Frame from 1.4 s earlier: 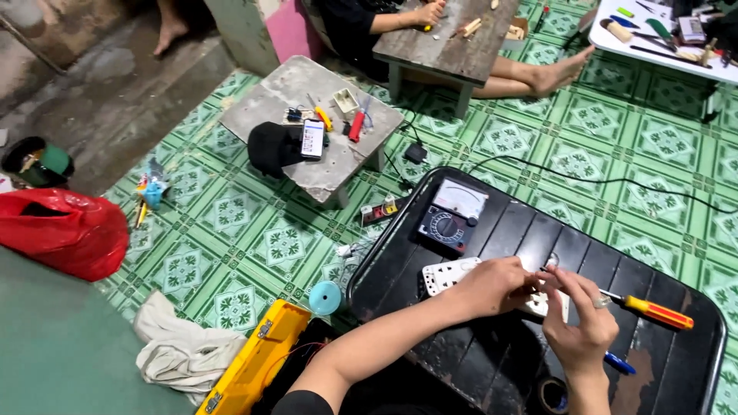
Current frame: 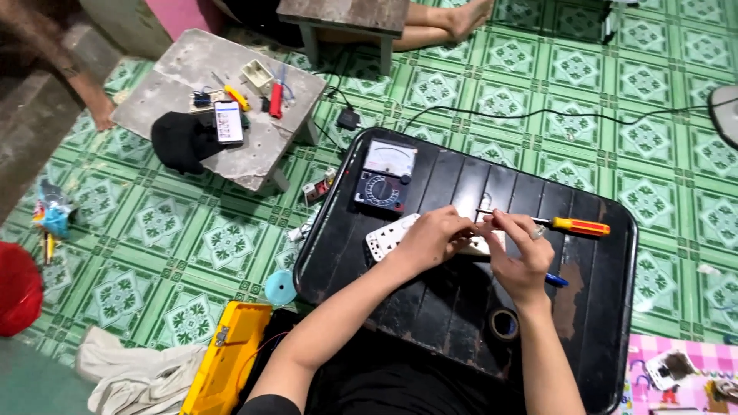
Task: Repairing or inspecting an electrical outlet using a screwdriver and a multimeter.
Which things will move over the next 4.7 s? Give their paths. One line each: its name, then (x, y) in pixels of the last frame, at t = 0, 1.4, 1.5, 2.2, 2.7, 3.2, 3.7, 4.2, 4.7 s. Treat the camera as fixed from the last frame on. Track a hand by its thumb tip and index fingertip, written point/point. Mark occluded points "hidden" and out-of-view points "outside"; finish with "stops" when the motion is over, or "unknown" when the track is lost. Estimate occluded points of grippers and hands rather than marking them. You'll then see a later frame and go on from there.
left hand: (467, 245)/(467, 237) (464, 252)/(472, 237) (465, 251)/(472, 236) (462, 249)/(476, 232) (467, 251)/(476, 234) (464, 249)/(475, 231) (464, 248)/(486, 232) (456, 249)/(477, 234) (457, 246)/(481, 230)
right hand: (484, 227)/(493, 211) (488, 225)/(492, 216) (487, 224)/(490, 216) (498, 222)/(505, 213) (492, 224)/(496, 216) (487, 226)/(489, 223) (497, 228)/(491, 212) (489, 218)/(496, 211) (500, 213)/(503, 215)

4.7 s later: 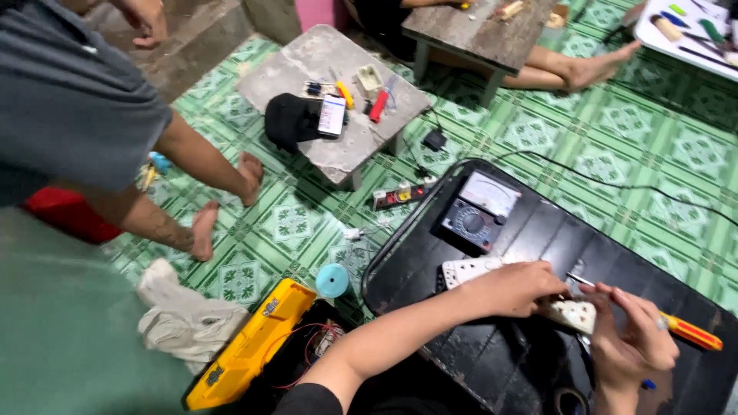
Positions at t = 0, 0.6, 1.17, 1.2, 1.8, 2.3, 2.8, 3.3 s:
left hand: (533, 305)/(567, 298) (545, 319)/(554, 304) (548, 318)/(557, 308) (550, 319)/(558, 308) (557, 322)/(562, 307) (555, 321)/(561, 305) (551, 325)/(570, 304) (546, 332)/(556, 294)
right hand: (603, 289)/(607, 293) (592, 296)/(607, 293) (596, 298)/(615, 291) (596, 299)/(616, 291) (596, 303)/(609, 298) (596, 302)/(608, 299) (663, 320)/(683, 305) (616, 320)/(615, 305)

